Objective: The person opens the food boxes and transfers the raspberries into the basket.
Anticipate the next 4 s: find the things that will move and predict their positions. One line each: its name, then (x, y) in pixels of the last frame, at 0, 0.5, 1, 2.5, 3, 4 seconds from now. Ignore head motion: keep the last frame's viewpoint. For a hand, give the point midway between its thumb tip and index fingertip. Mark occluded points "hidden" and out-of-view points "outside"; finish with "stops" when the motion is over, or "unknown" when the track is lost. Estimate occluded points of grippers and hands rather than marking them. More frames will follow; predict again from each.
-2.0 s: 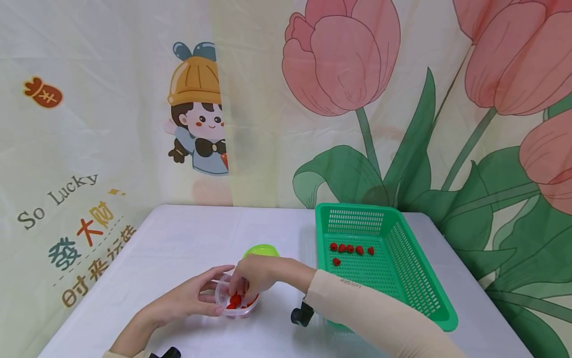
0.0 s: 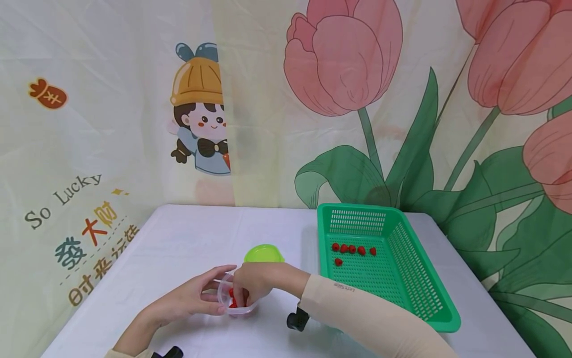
red raspberry: hidden (247, 296) (278, 257) (351, 256) (349, 261) (350, 262)
right hand: (231, 305) (234, 291) (263, 255) (335, 252) stops

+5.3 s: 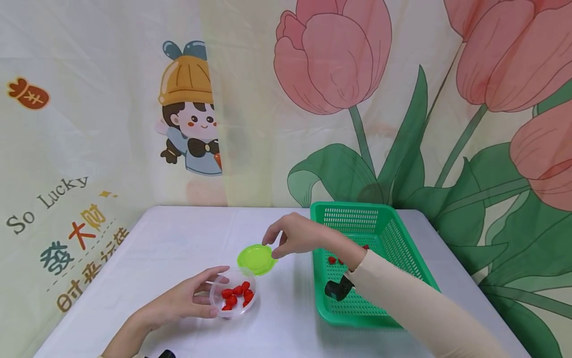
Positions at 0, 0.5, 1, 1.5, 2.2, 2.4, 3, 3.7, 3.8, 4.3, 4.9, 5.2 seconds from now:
red raspberry: (227, 307) (227, 307) (227, 307) (227, 307) (227, 307) (227, 307) (228, 307) (229, 307) (230, 305) (240, 293) (281, 252) (313, 242)
right hand: (255, 250) (234, 263) (224, 278) (219, 289) (217, 300) (216, 303) (216, 307) (218, 307) (218, 306) (228, 290) (268, 253) (299, 243)

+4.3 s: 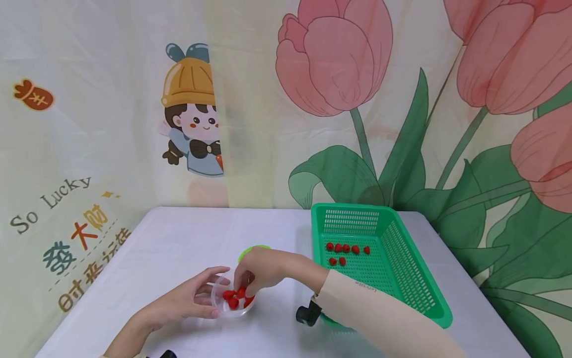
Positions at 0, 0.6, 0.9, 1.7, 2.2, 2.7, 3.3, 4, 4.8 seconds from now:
red raspberry: (241, 293) (283, 253) (314, 242) (350, 251) (354, 259) stops
right hand: (229, 290) (270, 254) (300, 244) (336, 251) (338, 258) (337, 259) (340, 251) (293, 242) (234, 268)

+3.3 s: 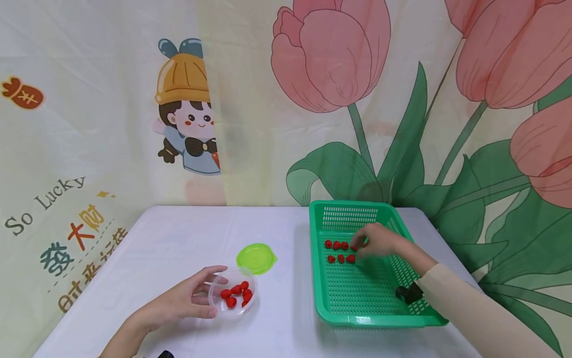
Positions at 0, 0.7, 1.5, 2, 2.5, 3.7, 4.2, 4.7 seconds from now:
right hand: (338, 249) (290, 241) (231, 268) (221, 286) (219, 297) (220, 302) stops

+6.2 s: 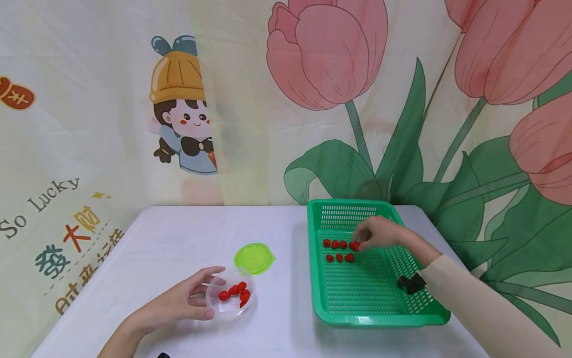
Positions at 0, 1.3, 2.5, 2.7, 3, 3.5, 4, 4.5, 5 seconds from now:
red raspberry: (355, 246) (361, 257) hidden hidden (362, 257) stops
right hand: (340, 245) (343, 254) (266, 248) (247, 255) (227, 269) (215, 284) (211, 293) (211, 297) (212, 300)

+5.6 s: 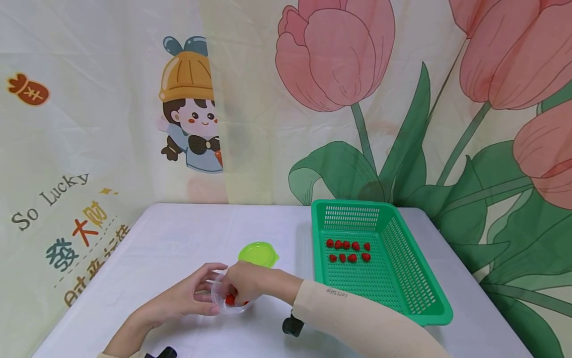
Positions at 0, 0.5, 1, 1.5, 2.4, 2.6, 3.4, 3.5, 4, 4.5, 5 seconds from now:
red raspberry: (230, 299) (230, 299) (274, 266) (347, 234) (371, 249) (376, 253) stops
right hand: (219, 298) (216, 297) (259, 266) (329, 235) (356, 248) (359, 251) (362, 252) (361, 250) (329, 238) (277, 245) (243, 264)

